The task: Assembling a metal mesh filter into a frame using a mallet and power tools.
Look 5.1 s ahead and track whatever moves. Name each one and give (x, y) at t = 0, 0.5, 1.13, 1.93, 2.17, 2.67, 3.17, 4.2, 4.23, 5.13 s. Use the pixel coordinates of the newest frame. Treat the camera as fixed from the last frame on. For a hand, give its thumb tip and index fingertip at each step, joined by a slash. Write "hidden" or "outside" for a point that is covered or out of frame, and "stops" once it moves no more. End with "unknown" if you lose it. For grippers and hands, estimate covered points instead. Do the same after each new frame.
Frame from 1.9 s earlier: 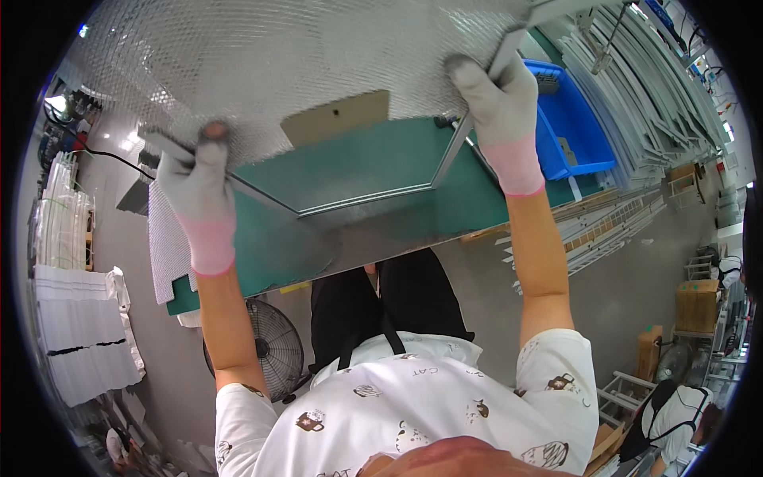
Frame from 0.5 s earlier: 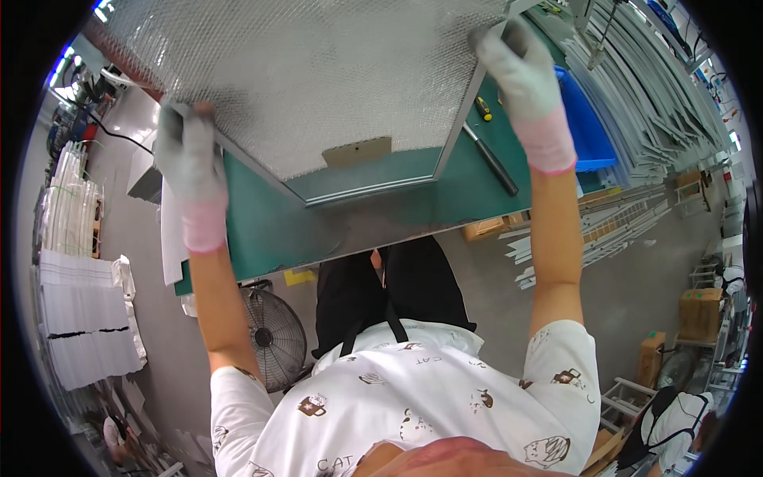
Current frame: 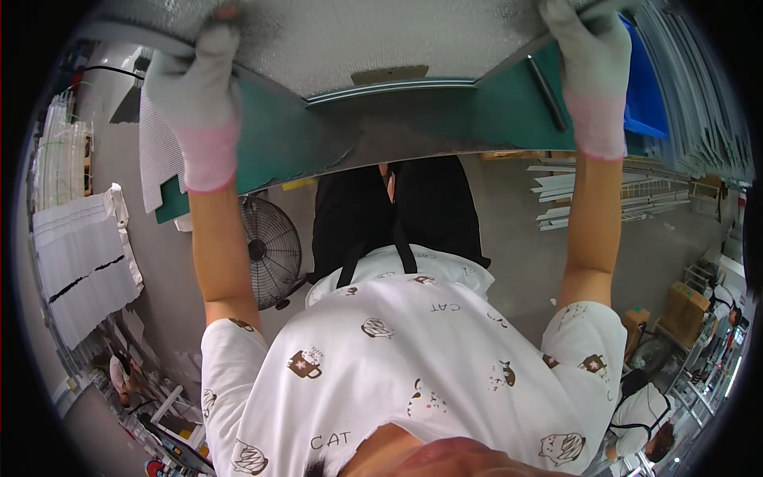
metal mesh filter with aluminum frame: (381, 24) (373, 29) (378, 20) (396, 30) (382, 31) (403, 25) (393, 7) outside outside outside
left hand: (193, 48)/(208, 23) (167, 84)/(217, 47) (218, 51)/(210, 18) (216, 47)/(219, 33) (226, 39)/(228, 25) (257, 50)/(258, 36) (266, 13)/outside outside outside unknown
right hand: outside (526, 35)/(530, 23) (515, 21)/(528, 10) (455, 86)/(468, 73) (487, 67)/(491, 44) outside unknown

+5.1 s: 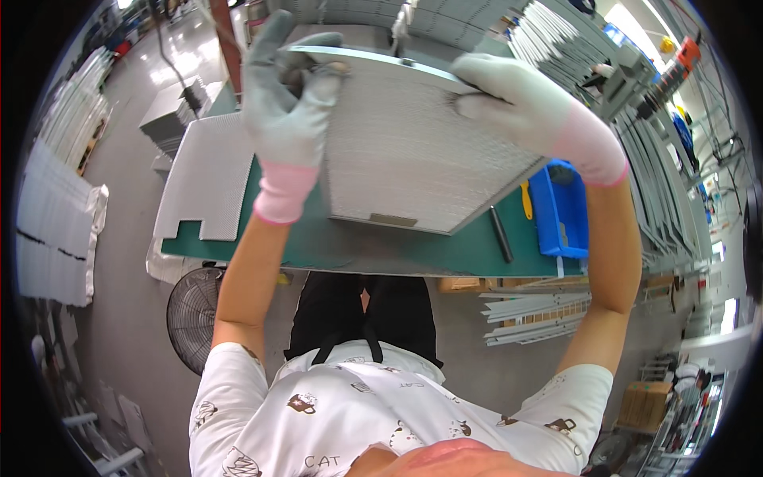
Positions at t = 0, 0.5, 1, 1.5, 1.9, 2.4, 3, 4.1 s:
metal mesh filter with aluminum frame: (411, 145) (402, 150) (405, 146) (406, 144) (406, 145) (407, 147) (402, 147) (392, 142)
left hand: (337, 70)/(298, 24) (336, 81)/(308, 51) (301, 61)/(308, 44) (313, 55)/(316, 42) (308, 53)/(312, 42) (333, 58)/(316, 33) (346, 66)/(329, 41) (426, 122)/(433, 111)
right hand: (462, 103)/(456, 85) (467, 101)/(455, 87) (381, 71)/(366, 55) (389, 68)/(374, 53) (382, 87)/(349, 56) (400, 82)/(377, 58) (395, 67)/(370, 51) (460, 135)/(469, 111)

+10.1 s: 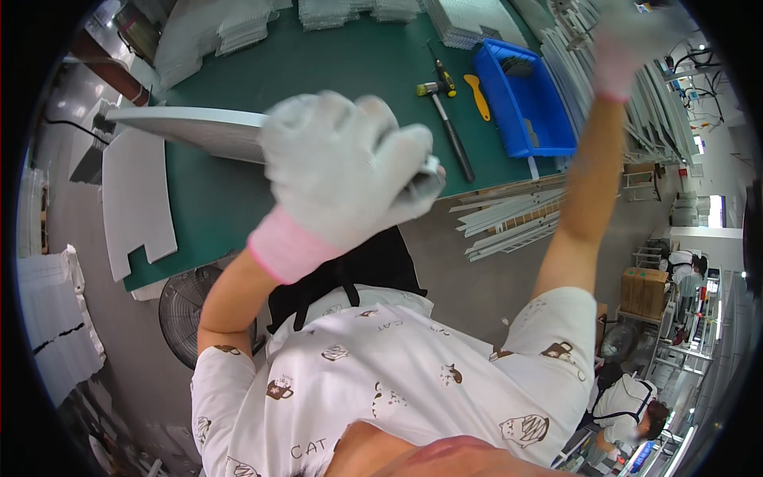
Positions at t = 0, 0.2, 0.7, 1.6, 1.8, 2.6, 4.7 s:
metal mesh filter with aluminum frame: (250, 131) (335, 127) (305, 233) (301, 242) (304, 247) (301, 210) (270, 83)
black and yellow screwdriver: (442, 74) (442, 74) (422, 96) (359, 136) (361, 162) (472, 113) (472, 113)
left hand: (407, 164)/(410, 148) (332, 51)/outside (320, 131)/(319, 129) (325, 139)/(315, 132) (319, 148)/(311, 142) (308, 125)/(312, 92) (410, 97)/(412, 79)

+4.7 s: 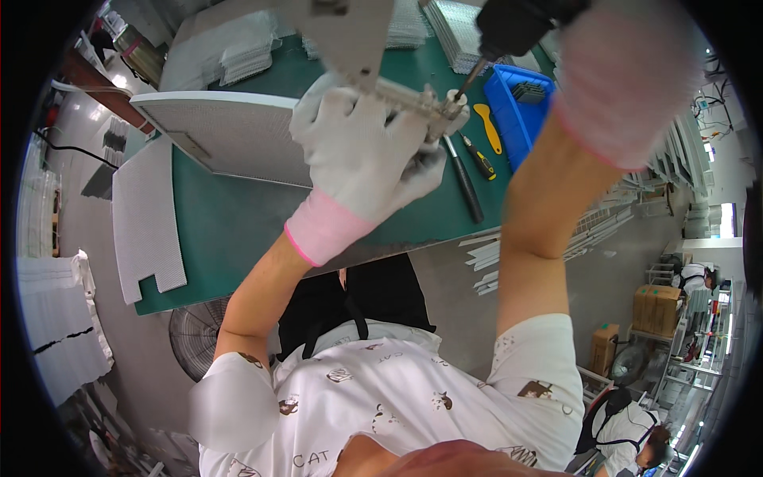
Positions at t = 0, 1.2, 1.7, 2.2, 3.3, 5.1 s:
metal mesh filter with aluminum frame: (268, 137) (268, 141) (252, 155) (214, 190) (312, 207) (314, 264)
black and yellow screwdriver: (475, 154) (475, 154) (475, 154) (475, 154) (456, 270) (468, 253)
left hand: (415, 148)/(417, 131) (426, 165)/(406, 146) (416, 164)/(414, 149) (385, 165)/(373, 159) (402, 190)/(403, 177) (396, 236)/(400, 230)

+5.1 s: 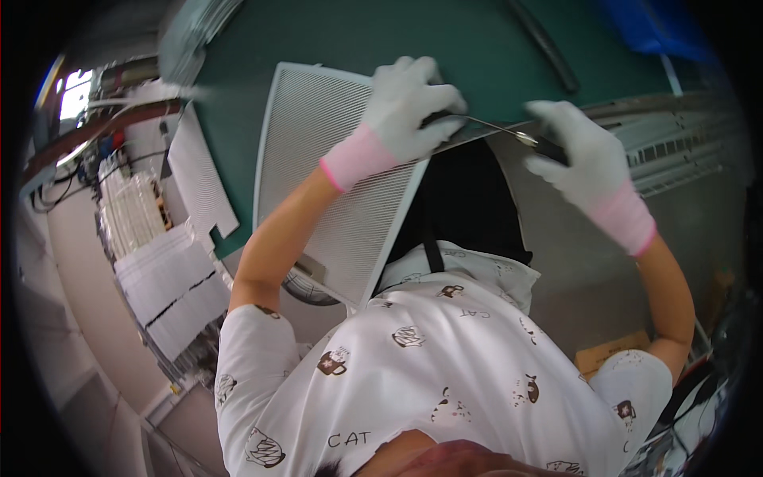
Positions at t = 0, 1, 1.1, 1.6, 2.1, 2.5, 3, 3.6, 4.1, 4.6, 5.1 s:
metal mesh filter with aluminum frame: (340, 179) (347, 190) (348, 185) (346, 182) (345, 181) (347, 180) (338, 188) (334, 209) (314, 199) (228, 273) (342, 218)
black and yellow screwdriver: (534, 143) (530, 121) (534, 124) (533, 131) (537, 139) (531, 124) (506, 128) (463, 174) (449, 166) (614, 13) (474, 186)
left hand: (450, 122)/(454, 113) (461, 119)/(461, 113) (460, 114)/(459, 108) (452, 131)/(456, 104) (450, 122)/(454, 111) (459, 131)/(461, 92) (438, 168)/(440, 95) (413, 193)/(424, 140) (430, 185)/(434, 142) (289, 223)/(284, 207) (358, 127)/(357, 94)
right hand: (535, 150)/(535, 107) (570, 129)/(543, 112) (547, 127)/(543, 90) (551, 146)/(547, 139) (548, 141)/(556, 143) (546, 118)/(537, 110) (528, 127)/(531, 133) (442, 171)/(454, 163) (448, 164)/(459, 154) outside (477, 188)/(469, 139)

